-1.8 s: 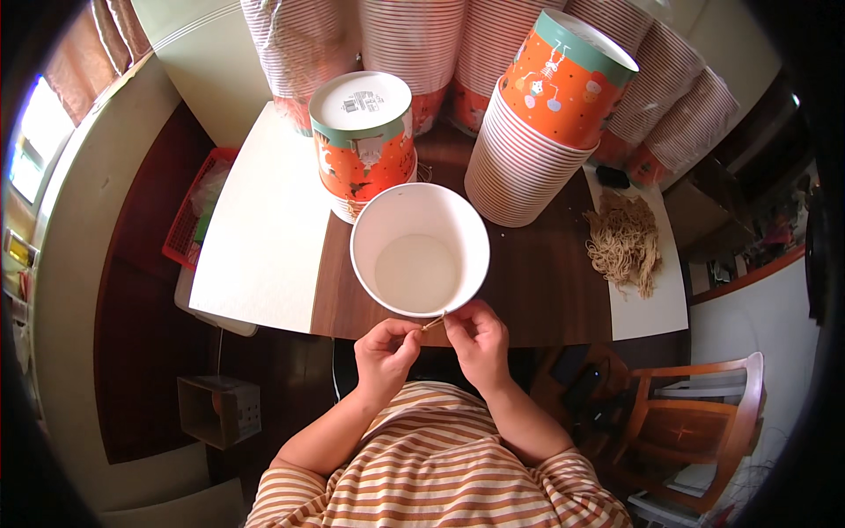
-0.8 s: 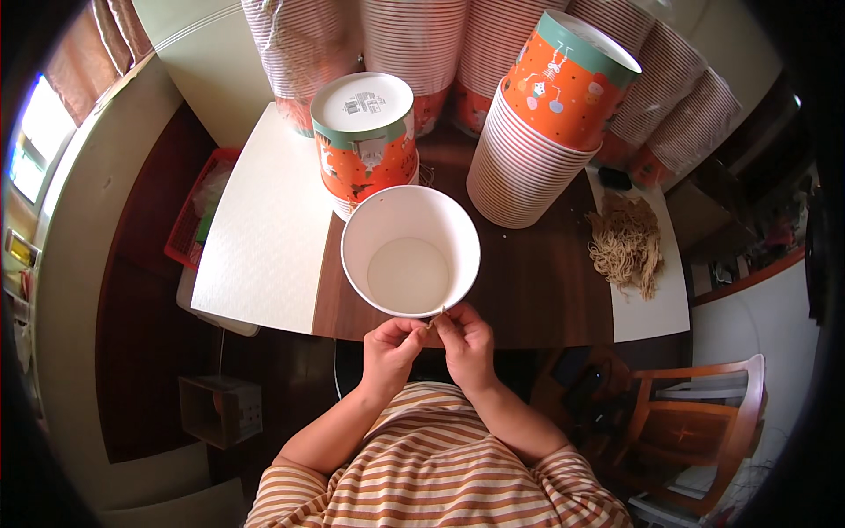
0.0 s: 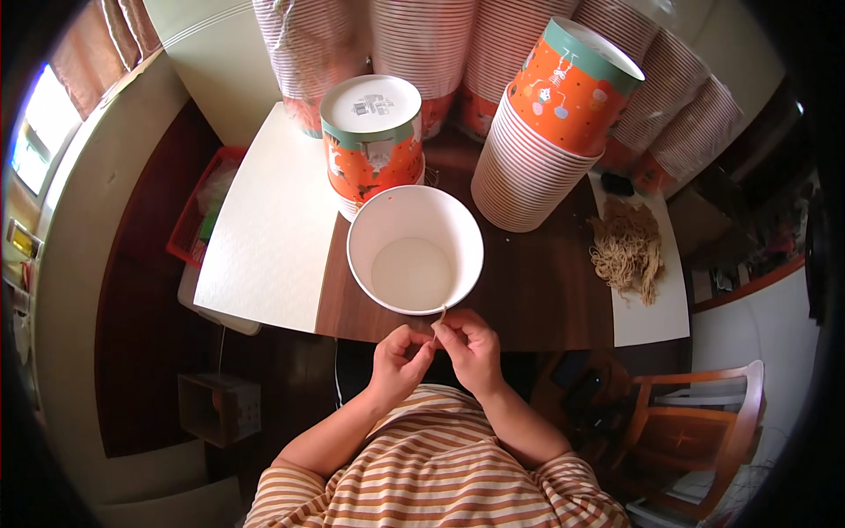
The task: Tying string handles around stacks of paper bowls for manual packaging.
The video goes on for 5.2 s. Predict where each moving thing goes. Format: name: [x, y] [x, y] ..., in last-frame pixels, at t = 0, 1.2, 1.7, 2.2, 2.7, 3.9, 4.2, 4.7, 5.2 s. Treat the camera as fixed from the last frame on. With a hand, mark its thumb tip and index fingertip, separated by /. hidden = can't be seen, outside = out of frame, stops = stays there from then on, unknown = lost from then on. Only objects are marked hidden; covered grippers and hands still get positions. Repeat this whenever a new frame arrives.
orange paper bowl with white interior: [415, 251] [404, 235] [497, 256] [528, 255] stops
piece of tan twine: [440, 323] [432, 318] [489, 348] [537, 331] [482, 380] [512, 333] [521, 336] [525, 333] [545, 324]
left hand: [432, 343]/[429, 345] [428, 351]/[427, 347] [421, 387]/[429, 384] [466, 344]/[482, 340] [438, 357]/[455, 349] [456, 362]/[461, 375] [455, 368]/[458, 375] [455, 377]/[462, 368] [450, 347]/[472, 334]
right hand: [439, 327]/[440, 324] [448, 288]/[468, 257] [557, 285]/[549, 281] [458, 375]/[464, 335] [503, 387]/[504, 371] [472, 368]/[468, 358] [470, 372]/[470, 362] [474, 373]/[479, 366] [501, 325]/[495, 330]

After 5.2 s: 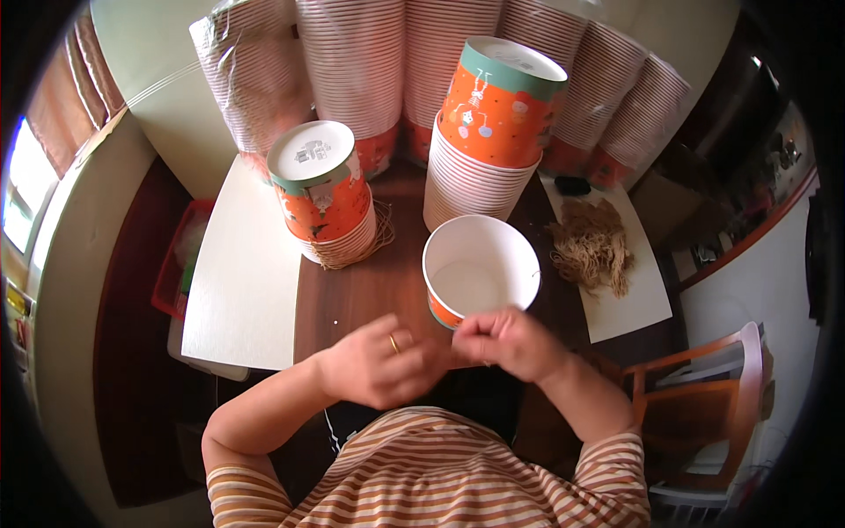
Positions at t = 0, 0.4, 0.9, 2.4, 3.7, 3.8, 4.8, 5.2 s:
orange paper bowl with white interior: [481, 271] [481, 271] [479, 273] [473, 304] [464, 302] [464, 302] [426, 294] [410, 290]
piece of tan twine: [505, 335] [519, 328] [513, 325] [433, 367] [491, 293] [491, 292] [432, 300] [418, 296]
left hand: [410, 369]/[428, 355] [406, 268]/[410, 258] [409, 269]/[414, 257] [410, 382]/[411, 381] [413, 363]/[417, 359] [414, 364]/[416, 359] [412, 372]/[407, 368] [405, 371]/[400, 367]
right hand: [456, 343]/[452, 348] [439, 261]/[443, 266] [435, 260]/[439, 266] [478, 376]/[471, 354] [441, 360]/[435, 352] [441, 360]/[436, 353] [426, 371]/[422, 358] [421, 364]/[408, 358]

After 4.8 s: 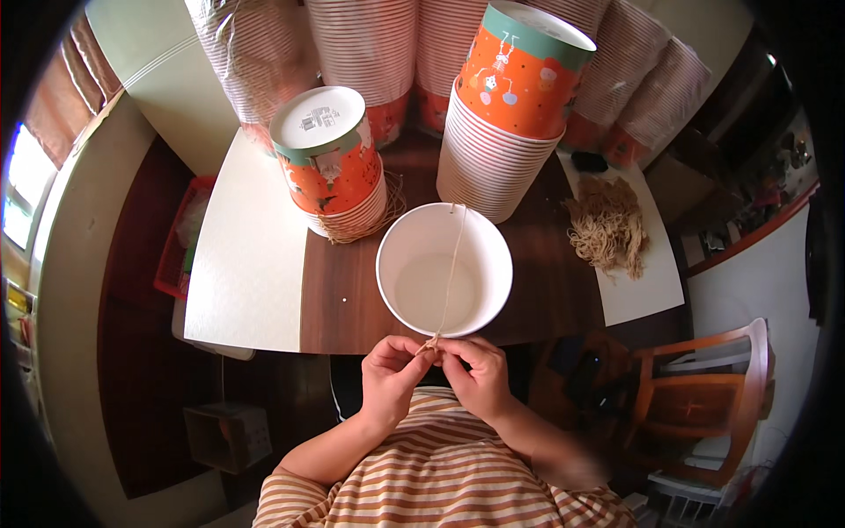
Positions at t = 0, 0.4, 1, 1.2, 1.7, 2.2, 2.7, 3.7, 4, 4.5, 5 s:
orange paper bowl with white interior: [444, 271] [427, 266] [426, 264] [427, 264] [428, 264] [428, 264] [427, 264] [424, 264] stops
piece of tan twine: [450, 277] [435, 272] [432, 269] [431, 269] [433, 270] [432, 271] [431, 271] [429, 272] stops
left hand: [428, 354]/[422, 349] [419, 352]/[414, 348] [416, 350]/[411, 347] [415, 351]/[409, 348] [416, 352]/[410, 347] [417, 351]/[411, 347] [414, 351]/[407, 346] [412, 352]/[411, 345] [410, 352]/[408, 349] [404, 346]/[405, 340] [407, 345]/[412, 338]
right hand: [442, 353]/[438, 338] [437, 345]/[423, 338] [437, 341]/[422, 334] [436, 342]/[422, 335] [437, 341]/[422, 334] [434, 344]/[428, 339] [435, 341]/[426, 338] [432, 342]/[424, 340] [429, 333]/[416, 333] [426, 340]/[421, 338] [427, 339]/[425, 339]

